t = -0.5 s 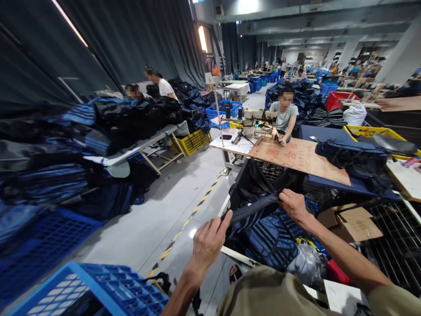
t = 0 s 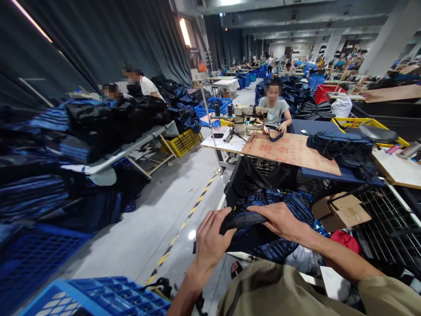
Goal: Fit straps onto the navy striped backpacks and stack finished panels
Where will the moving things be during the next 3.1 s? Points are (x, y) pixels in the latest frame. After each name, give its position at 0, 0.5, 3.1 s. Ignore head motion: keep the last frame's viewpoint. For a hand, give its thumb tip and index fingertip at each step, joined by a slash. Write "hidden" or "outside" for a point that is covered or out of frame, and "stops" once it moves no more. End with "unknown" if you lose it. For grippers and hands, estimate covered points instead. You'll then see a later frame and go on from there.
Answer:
navy striped backpack panel: (249, 230) (271, 217) (260, 209)
left hand: (233, 220)/(235, 214) (218, 262)/(217, 258) (239, 227)/(238, 221)
right hand: (259, 218)/(247, 209) (302, 171)/(299, 168) (276, 194)/(276, 194)

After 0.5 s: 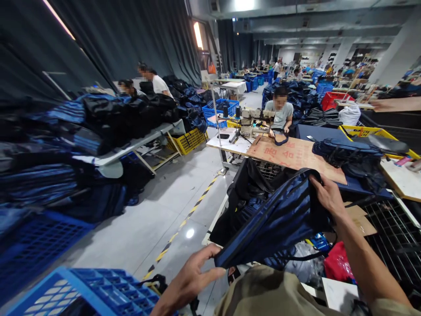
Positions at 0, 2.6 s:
navy striped backpack panel: (276, 221) (263, 212)
left hand: (222, 263)/(221, 259) (242, 228)/(241, 222)
right hand: (310, 176)/(306, 173) (281, 198)/(281, 198)

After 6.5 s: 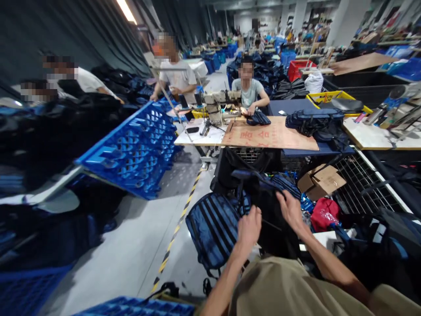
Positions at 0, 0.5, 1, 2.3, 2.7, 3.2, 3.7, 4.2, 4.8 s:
navy striped backpack panel: (271, 211) (297, 193) (277, 196) (265, 227) (262, 229) (277, 217) (297, 210) (262, 206) (254, 219)
right hand: (279, 193)/(278, 198) (315, 173)/(315, 183) (275, 217)/(280, 221) (285, 230)/(296, 228) (297, 207)/(304, 210) (301, 195)/(305, 183) (333, 165)/(331, 162) (311, 168)/(313, 169) (281, 190)/(285, 194)

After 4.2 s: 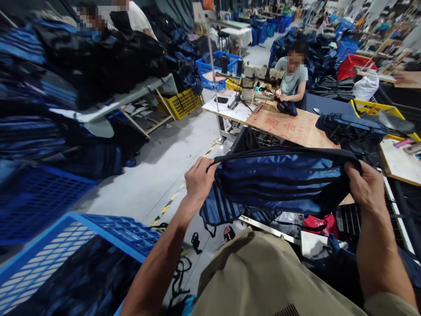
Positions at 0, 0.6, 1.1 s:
navy striped backpack panel: (282, 183) (277, 188) (242, 172)
left hand: (216, 163)/(214, 165) (241, 184)/(229, 184) (194, 150)/(184, 153)
right hand: (343, 166)/(342, 168) (309, 173)/(308, 179) (288, 162)/(295, 176)

